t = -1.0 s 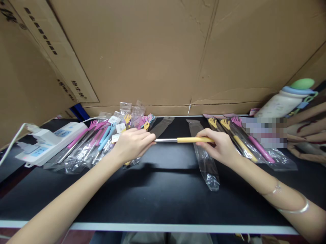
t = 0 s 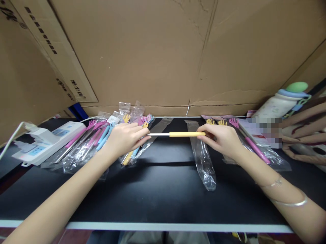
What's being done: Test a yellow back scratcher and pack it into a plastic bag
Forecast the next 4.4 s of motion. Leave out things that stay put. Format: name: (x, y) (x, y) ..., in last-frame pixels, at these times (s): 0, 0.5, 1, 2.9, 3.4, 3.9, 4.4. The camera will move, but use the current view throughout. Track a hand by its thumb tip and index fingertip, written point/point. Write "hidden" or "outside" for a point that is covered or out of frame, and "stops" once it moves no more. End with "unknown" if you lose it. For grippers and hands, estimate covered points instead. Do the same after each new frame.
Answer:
yellow telescopic back scratcher: (165, 135) (162, 134) (174, 149) (184, 121) (184, 108) (182, 132) (177, 148)
left hand: (149, 135)/(142, 135) (147, 133)/(142, 132) (166, 150)/(160, 149) (120, 119)/(117, 122) (106, 109)/(104, 111) (149, 132)/(143, 133) (168, 149)/(162, 150)
right hand: (198, 135)/(200, 134) (195, 137)/(197, 136) (180, 150)/(181, 149) unknown

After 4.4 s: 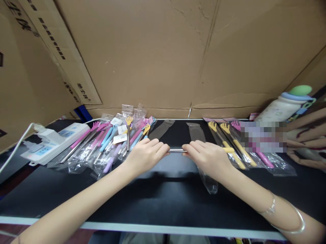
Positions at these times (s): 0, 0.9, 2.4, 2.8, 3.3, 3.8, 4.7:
yellow telescopic back scratcher: (178, 150) (182, 114) (179, 135) (175, 150) (183, 144) (181, 148) (177, 147)
left hand: (170, 151)/(164, 152) (104, 110)/(102, 113) (150, 133)/(144, 139) (158, 145)/(157, 151) (159, 145)/(156, 142) (162, 147)/(157, 148) (156, 146)/(148, 148)
right hand: (184, 151)/(187, 153) (247, 113)/(253, 113) (201, 135)/(209, 135) (184, 151)/(191, 154) (191, 147)/(198, 146) (189, 149)/(196, 149) (192, 147)/(196, 144)

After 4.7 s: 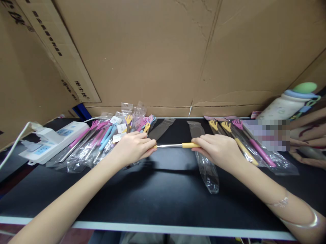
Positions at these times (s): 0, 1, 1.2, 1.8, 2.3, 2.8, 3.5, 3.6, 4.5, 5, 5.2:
yellow telescopic back scratcher: (177, 146) (179, 142) (181, 138) (181, 139) (181, 140) (181, 140) (181, 141) (181, 141) (181, 143) stops
left hand: (156, 145)/(148, 147) (154, 143)/(153, 136) (152, 140)/(148, 131) (151, 140)/(148, 130) (152, 141)/(148, 132) (152, 141)/(149, 133) (152, 140)/(150, 135) (152, 140)/(150, 135) (153, 143)/(149, 138) stops

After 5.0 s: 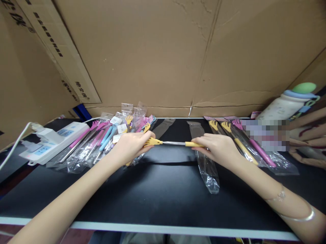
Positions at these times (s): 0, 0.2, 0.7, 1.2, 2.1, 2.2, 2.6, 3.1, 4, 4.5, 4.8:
yellow telescopic back scratcher: (181, 144) (182, 144) (183, 146) (178, 153) (182, 119) (183, 115) (183, 113) (184, 112) (184, 120) (185, 134) (186, 139)
left hand: (154, 144)/(150, 140) (153, 145)/(151, 139) (158, 149)/(164, 140) (166, 153)/(162, 153) (120, 115)/(121, 118) (113, 112)/(114, 115) (97, 108)/(102, 113) (99, 110)/(103, 112) (126, 121)/(126, 121) (146, 132)/(144, 133) (152, 137)/(149, 139)
right hand: (193, 146)/(195, 144) (194, 146)/(195, 143) (193, 146)/(185, 140) (187, 152)/(187, 151) (233, 118)/(236, 116) (241, 115)/(243, 114) (252, 112)/(252, 112) (253, 112)/(255, 110) (228, 121)/(231, 119) (206, 134)/(210, 134) (203, 139)/(207, 138)

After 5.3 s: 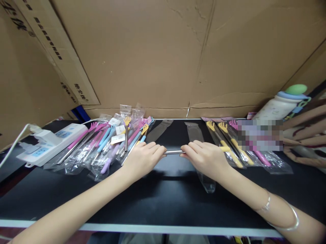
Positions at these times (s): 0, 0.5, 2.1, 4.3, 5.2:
yellow telescopic back scratcher: (179, 152) (178, 148) (176, 146) (175, 148) (188, 129)
left hand: (166, 153)/(160, 153) (163, 149)/(163, 147) (158, 147)/(157, 145) (156, 147)/(155, 146) (195, 179)/(206, 177)
right hand: (180, 152)/(187, 153) (186, 149)/(190, 147) (189, 146)/(191, 142) (195, 158)/(187, 154) (195, 134)/(194, 135)

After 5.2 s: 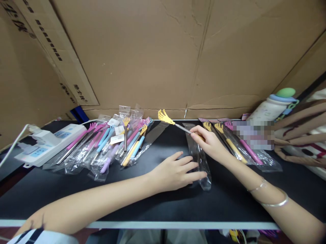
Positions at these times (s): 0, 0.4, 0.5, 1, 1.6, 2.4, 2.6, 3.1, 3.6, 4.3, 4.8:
yellow telescopic back scratcher: (184, 129) (192, 123) (191, 122) (208, 116) (197, 122) (199, 151) (211, 165) (231, 188) (232, 215) (213, 215) (202, 203)
clear plastic bag: (199, 156) (183, 149) (180, 147) (177, 151) (169, 137) (170, 142) (173, 143) (176, 150) (176, 146) (176, 148) (177, 153)
left hand: (192, 176)/(202, 175) (184, 166)/(181, 166) (179, 165)/(176, 164) (177, 172)/(174, 170) (159, 138)/(159, 141) (162, 150)/(163, 148) (165, 158)/(171, 157) (177, 170)/(173, 167) (174, 165)/(176, 163) (175, 165)/(182, 161) (182, 175)/(186, 169)
right hand: (191, 134)/(190, 135) (197, 129)/(195, 130) (198, 128)/(196, 130) (209, 118)/(206, 122) (198, 126)/(197, 129) (205, 157)/(195, 153) (220, 167)/(208, 163) (230, 197)/(226, 186) (258, 238)/(238, 235) (218, 232)/(213, 232) (194, 210)/(195, 208)

